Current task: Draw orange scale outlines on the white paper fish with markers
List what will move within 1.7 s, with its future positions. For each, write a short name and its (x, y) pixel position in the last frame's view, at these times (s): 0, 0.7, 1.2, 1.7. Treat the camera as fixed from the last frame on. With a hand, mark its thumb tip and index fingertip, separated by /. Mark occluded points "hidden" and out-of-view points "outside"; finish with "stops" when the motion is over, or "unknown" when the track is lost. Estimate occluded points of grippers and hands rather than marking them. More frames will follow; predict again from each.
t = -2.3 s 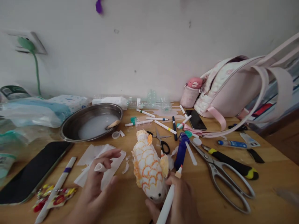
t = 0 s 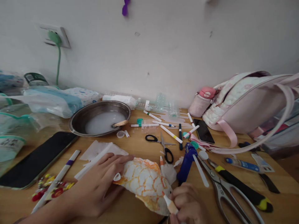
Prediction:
white marker with orange tip: (173, 209) (167, 208) stops
left hand: (120, 179)/(130, 170) (119, 177)/(124, 177) (119, 176)/(123, 178) (119, 176)/(122, 180)
right hand: (174, 203)/(180, 222) (168, 208)/(172, 223) (166, 206)/(168, 222) (167, 204)/(170, 220)

